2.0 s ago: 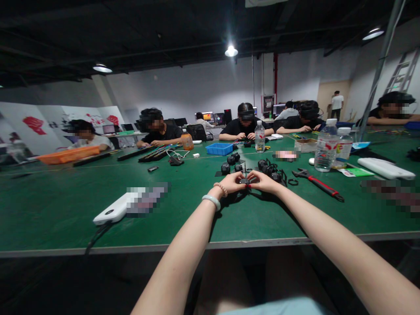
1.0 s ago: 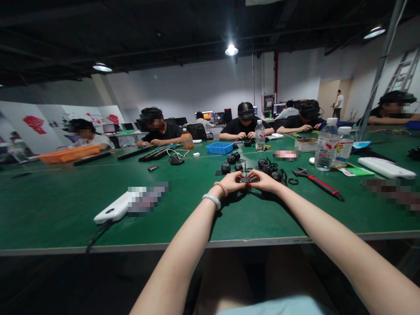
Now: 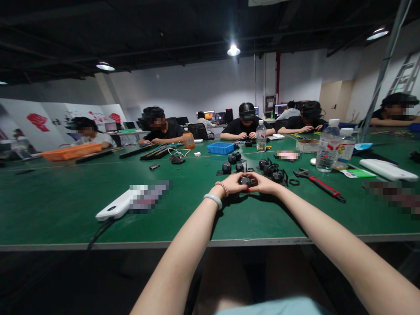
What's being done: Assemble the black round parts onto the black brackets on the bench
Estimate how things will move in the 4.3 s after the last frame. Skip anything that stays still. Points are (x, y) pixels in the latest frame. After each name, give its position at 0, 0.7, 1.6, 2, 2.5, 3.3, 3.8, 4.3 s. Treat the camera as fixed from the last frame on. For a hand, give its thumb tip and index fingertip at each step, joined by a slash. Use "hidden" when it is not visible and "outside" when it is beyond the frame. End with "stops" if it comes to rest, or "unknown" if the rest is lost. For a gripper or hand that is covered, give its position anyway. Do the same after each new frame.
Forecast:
left hand: (247, 188)/(248, 178) (246, 178)/(242, 182) stops
right hand: (249, 192)/(244, 175) (256, 187)/(248, 176) (253, 180)/(248, 177) stops

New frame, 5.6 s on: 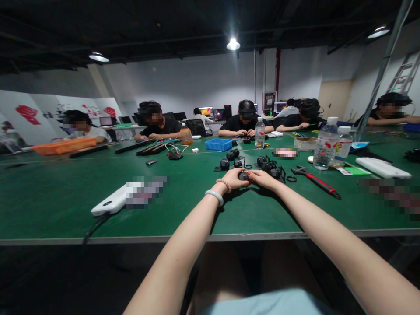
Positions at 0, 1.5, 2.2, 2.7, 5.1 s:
black round part with bracket: (243, 176) (227, 167) (225, 167) (226, 164) (223, 169)
left hand: (250, 183)/(246, 170) (231, 174)/(227, 162) (231, 173)/(229, 164) (231, 170)/(232, 161) (245, 173)/(241, 170)

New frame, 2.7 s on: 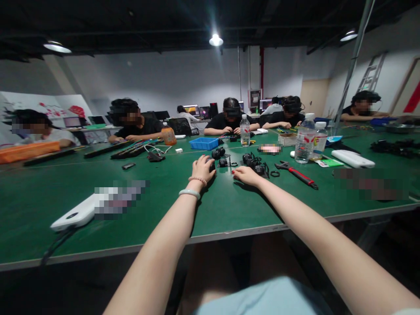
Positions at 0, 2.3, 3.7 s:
left hand: (215, 171)/(216, 161) (231, 173)/(226, 171) (231, 178)/(227, 179)
right hand: (234, 172)/(233, 177) (230, 173)/(233, 170) (240, 164)/(238, 165)

